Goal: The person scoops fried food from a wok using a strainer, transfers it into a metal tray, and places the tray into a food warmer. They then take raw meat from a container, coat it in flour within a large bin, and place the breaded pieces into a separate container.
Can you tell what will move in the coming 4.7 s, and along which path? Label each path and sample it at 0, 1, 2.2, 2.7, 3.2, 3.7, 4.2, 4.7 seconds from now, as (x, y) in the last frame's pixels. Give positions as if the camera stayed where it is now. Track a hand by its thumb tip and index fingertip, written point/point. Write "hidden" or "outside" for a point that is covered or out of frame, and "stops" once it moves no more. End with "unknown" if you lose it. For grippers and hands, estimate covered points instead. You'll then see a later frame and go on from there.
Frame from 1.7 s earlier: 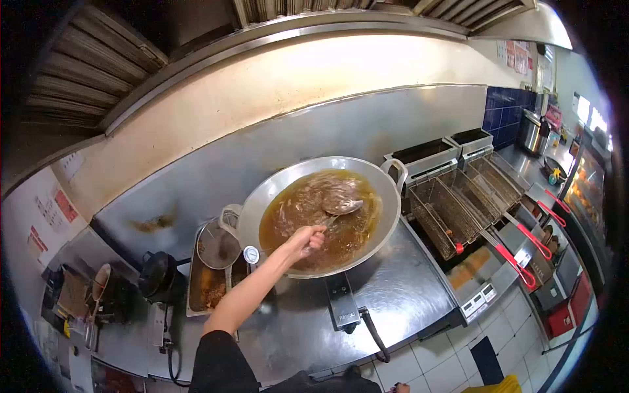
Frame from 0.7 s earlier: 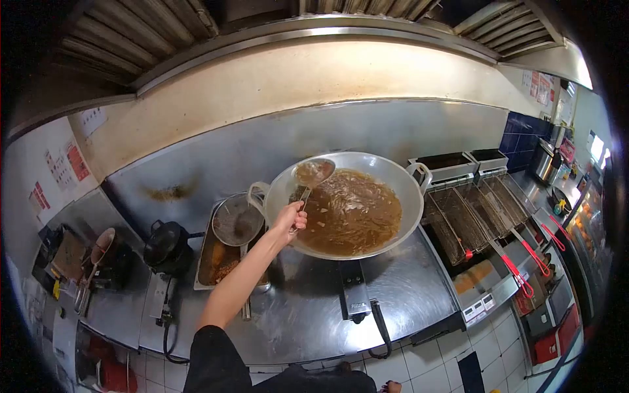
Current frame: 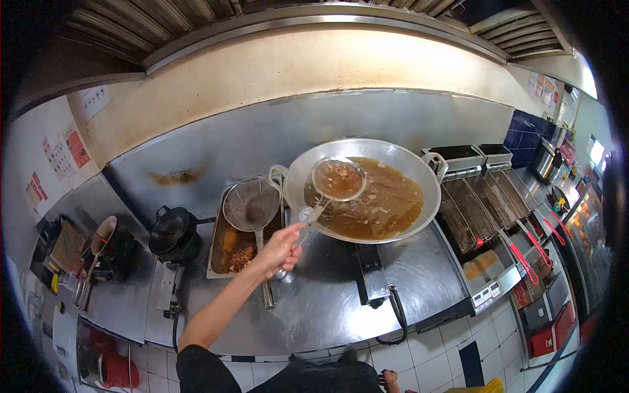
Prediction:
small fine-mesh skimmer: (336, 183) (350, 203) (229, 182) (217, 257) (219, 260) (229, 259) (221, 255) (222, 256)
left hand: (298, 233)/(306, 227) (317, 266)/(324, 254) (232, 274)/(232, 256) (215, 319)/(212, 305) (220, 321)/(215, 309) (229, 321)/(228, 321) (233, 320)/(238, 324) (236, 319)/(242, 326)
right hand: (383, 370)/(381, 372) (374, 373)/(373, 375) (364, 355)/(363, 359) stops

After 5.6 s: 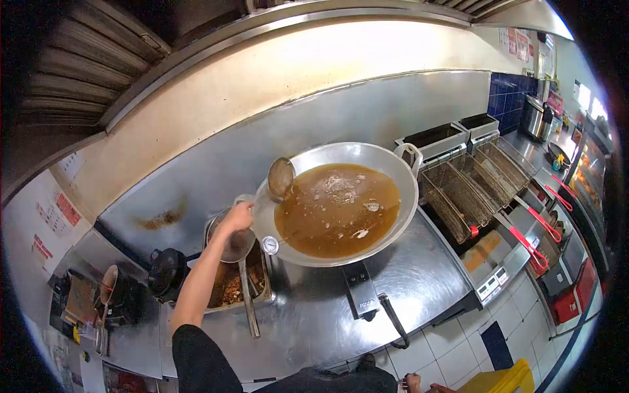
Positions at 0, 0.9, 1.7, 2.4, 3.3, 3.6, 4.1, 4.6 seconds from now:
small fine-mesh skimmer: (278, 183) (370, 204) (376, 184) (322, 167) (199, 214) (211, 281) (206, 292) (201, 265)
left hand: (249, 210)/(254, 204) (315, 228)/(326, 225) (325, 228)/(336, 220) (275, 242)/(288, 230) (189, 296)/(199, 286) (205, 336)/(203, 326) (204, 349)/(200, 338) (197, 334)/(194, 320)

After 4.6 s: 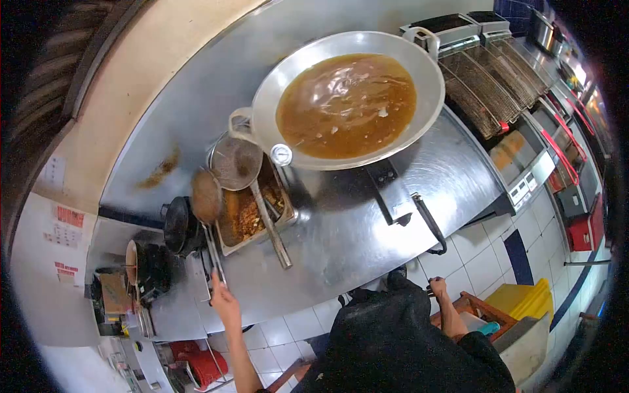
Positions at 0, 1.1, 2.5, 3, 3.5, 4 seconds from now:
small fine-mesh skimmer: (206, 201) (329, 122) (343, 33) (305, 82) (252, 91) (224, 206)
left hand: (222, 283)/(215, 269) (289, 147)/(302, 146) (328, 100)/(336, 85) (262, 187)/(272, 168) (202, 224)/(214, 206) (214, 289)/(211, 278)
right hand: (431, 278)/(429, 281) (448, 293)/(446, 298) (449, 279)/(445, 282) (437, 276)/(436, 278) (407, 286)/(407, 290) (399, 292)/(401, 294)

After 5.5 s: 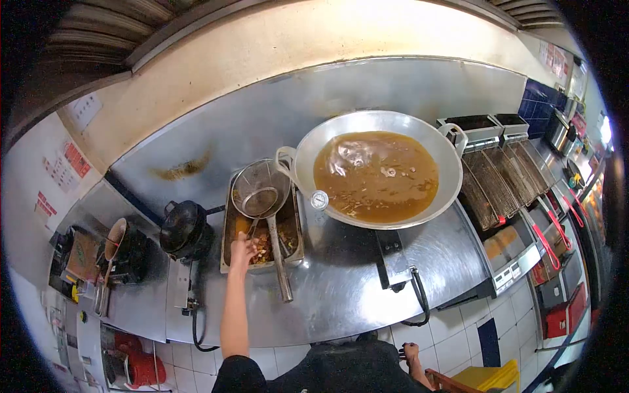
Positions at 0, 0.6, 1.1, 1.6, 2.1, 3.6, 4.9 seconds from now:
small fine-mesh skimmer: (259, 204) (261, 198) (261, 198) (261, 198) (261, 198) (261, 198) (277, 120)
left hand: (241, 234)/(247, 235) (287, 343)/(285, 338) (280, 387)/(279, 387) (261, 358)/(262, 357) (276, 366)/(277, 365) (262, 234)/(258, 243) (248, 173)/(252, 176)
right hand: (404, 344)/(402, 346) (335, 220)/(335, 217) (317, 187)/(315, 187) (307, 212)/(305, 207) (398, 299)/(404, 298) (397, 293)/(403, 290) (410, 316)/(412, 318)

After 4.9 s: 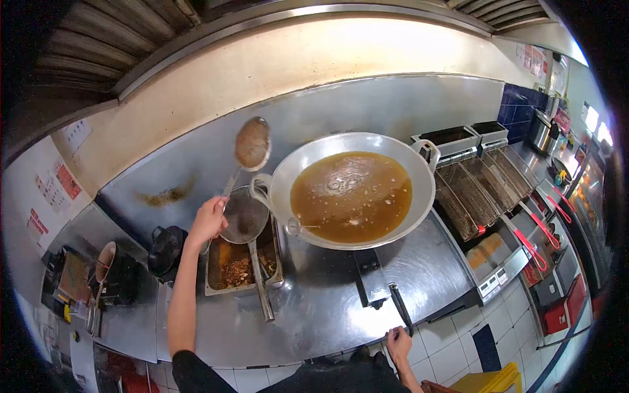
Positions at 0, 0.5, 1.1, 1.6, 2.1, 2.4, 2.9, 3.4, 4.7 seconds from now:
small fine-mesh skimmer: (251, 148) (311, 176) (372, 197) (393, 193) (387, 155) (364, 128) (340, 193) (223, 197) hidden
left hand: (222, 201)/(227, 203) (296, 196)/(299, 196) (341, 215)/(348, 214) (363, 218)/(370, 216) (363, 191)/(370, 187) (337, 177)/(346, 173) (301, 234)/(310, 224) (209, 272)/(215, 261) (286, 285)/(293, 270)
right hand: (392, 331)/(394, 333) (424, 362)/(424, 362) (415, 368)/(411, 372) (413, 366)/(409, 369) (410, 371)/(405, 377) (417, 364)/(412, 368) (414, 359)/(413, 361) (405, 354)/(402, 356) outside

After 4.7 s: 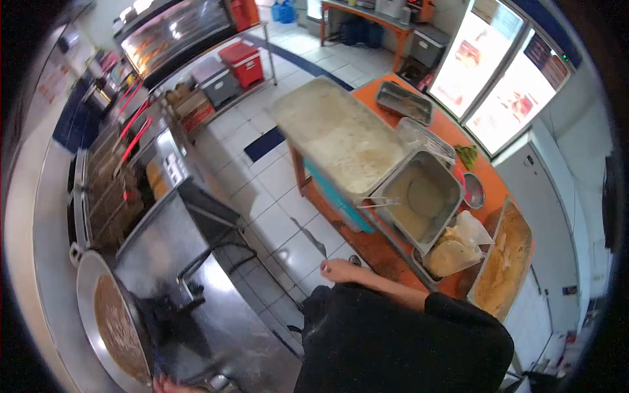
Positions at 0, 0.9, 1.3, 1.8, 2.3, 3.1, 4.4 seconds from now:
dark kitchen knife: (312, 241) (400, 82) stops
plastic-wrapped metal tray of raw meat: (426, 140) (426, 140) (426, 140) (426, 140) (426, 140) (426, 140) (440, 128)
left hand: (161, 384)/(153, 379) (372, 141)/(372, 137) (349, 122)/(350, 122) (351, 125)/(357, 127) (358, 142)/(361, 143) (364, 125)/(367, 129) (451, 151)/(454, 145)
right hand: (322, 273)/(323, 269) (385, 157)/(388, 160) (370, 142)/(373, 144) (355, 137)/(357, 134) (365, 133)/(370, 130) (352, 135)/(358, 136) (461, 140)/(461, 141)

